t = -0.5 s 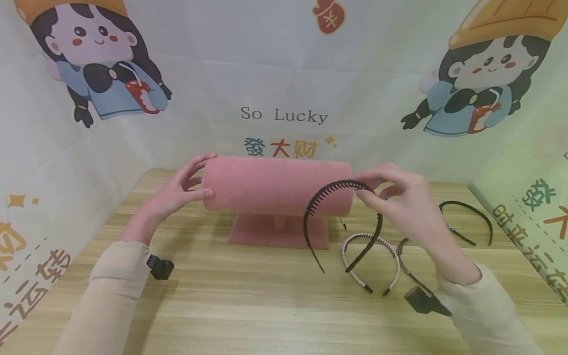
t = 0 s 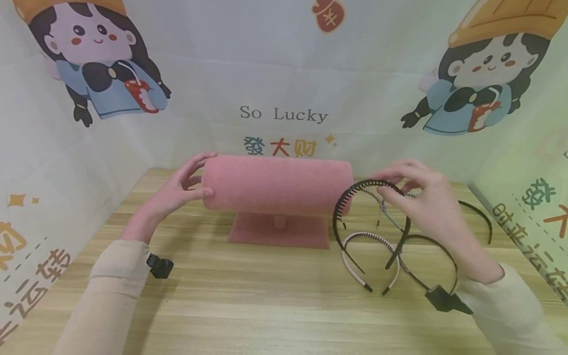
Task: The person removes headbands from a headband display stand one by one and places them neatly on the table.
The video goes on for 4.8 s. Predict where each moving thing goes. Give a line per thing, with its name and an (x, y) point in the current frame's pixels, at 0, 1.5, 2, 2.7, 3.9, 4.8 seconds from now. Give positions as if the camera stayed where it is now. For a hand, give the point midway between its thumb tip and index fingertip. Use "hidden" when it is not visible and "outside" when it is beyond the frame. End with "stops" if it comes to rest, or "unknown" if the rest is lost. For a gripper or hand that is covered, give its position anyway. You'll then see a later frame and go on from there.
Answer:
black toothed headband: (372, 223) (487, 227) (509, 243) (514, 271) (500, 269) (493, 264)
right hand: (361, 182) (456, 188) (474, 205) (474, 233) (457, 235) (452, 231)

